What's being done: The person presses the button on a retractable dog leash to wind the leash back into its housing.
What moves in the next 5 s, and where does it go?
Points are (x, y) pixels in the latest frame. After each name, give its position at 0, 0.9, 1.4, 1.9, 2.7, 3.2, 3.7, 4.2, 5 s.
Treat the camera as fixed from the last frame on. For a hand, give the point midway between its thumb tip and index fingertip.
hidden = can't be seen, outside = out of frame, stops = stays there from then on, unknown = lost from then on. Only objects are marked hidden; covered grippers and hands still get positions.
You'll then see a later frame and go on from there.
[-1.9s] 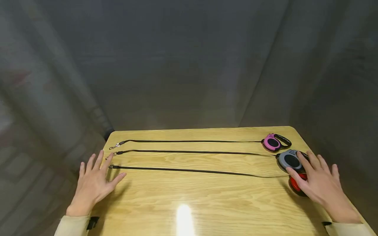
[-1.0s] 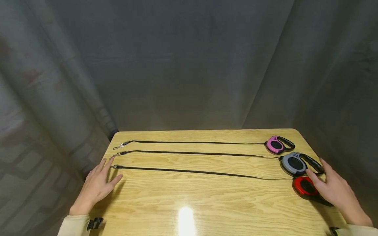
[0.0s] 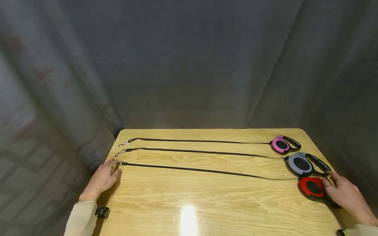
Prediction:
red retractable dog leash: (314, 189) (314, 188) (317, 188) (315, 189) (320, 177) (332, 170) (334, 170) stops
left hand: (119, 166) (120, 171) (117, 171) (119, 171) (107, 162) (104, 155) (103, 154) (100, 152) (100, 153)
right hand: (333, 177) (334, 190) unknown

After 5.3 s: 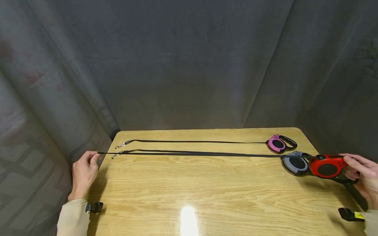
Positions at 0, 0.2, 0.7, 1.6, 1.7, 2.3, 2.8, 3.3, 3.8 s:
red retractable dog leash: (328, 167) (327, 167) (327, 167) (322, 168) (323, 169) (318, 169) (316, 168) (313, 169) (312, 169)
right hand: (349, 157) (349, 158) (348, 158) (342, 159) (341, 160) (337, 159) (335, 160) (332, 159) (329, 159)

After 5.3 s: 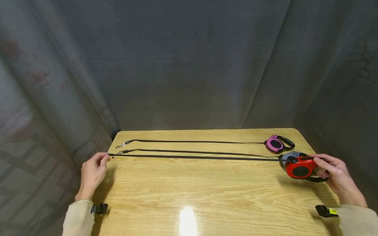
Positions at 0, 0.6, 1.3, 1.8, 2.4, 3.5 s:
red retractable dog leash: (302, 168) (298, 168) (294, 167) (293, 167) (290, 166) (283, 165)
left hand: (106, 157) (108, 158) (110, 159) (112, 158) stops
right hand: (319, 159) (315, 158) (311, 157) (309, 156) (305, 156) (299, 156)

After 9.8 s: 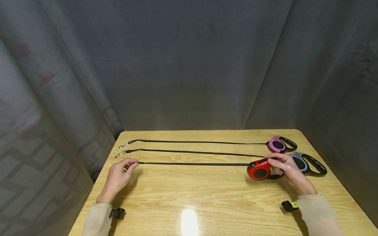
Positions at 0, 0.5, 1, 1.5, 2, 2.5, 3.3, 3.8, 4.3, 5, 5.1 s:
red retractable dog leash: hidden (259, 171) (258, 171) (253, 171) (252, 171) (249, 172) (244, 171) (242, 172) (240, 172) (237, 173) (236, 173)

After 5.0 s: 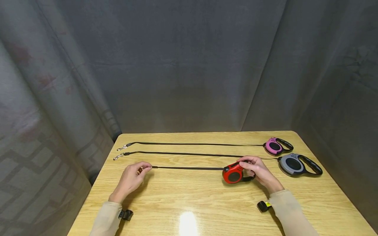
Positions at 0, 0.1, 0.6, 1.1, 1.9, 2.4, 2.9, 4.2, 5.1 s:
red retractable dog leash: (234, 174) (234, 174) (231, 175) (229, 175) (225, 174) (222, 176) (220, 176) (215, 179) (213, 180)
left hand: (151, 170) (152, 170) (154, 170) (155, 171) (162, 172) (168, 172) (169, 173) (174, 175) (178, 178)
right hand: (243, 164) (243, 165) (239, 166) (238, 166) (234, 165) (230, 168) (229, 168) (224, 170) (221, 172)

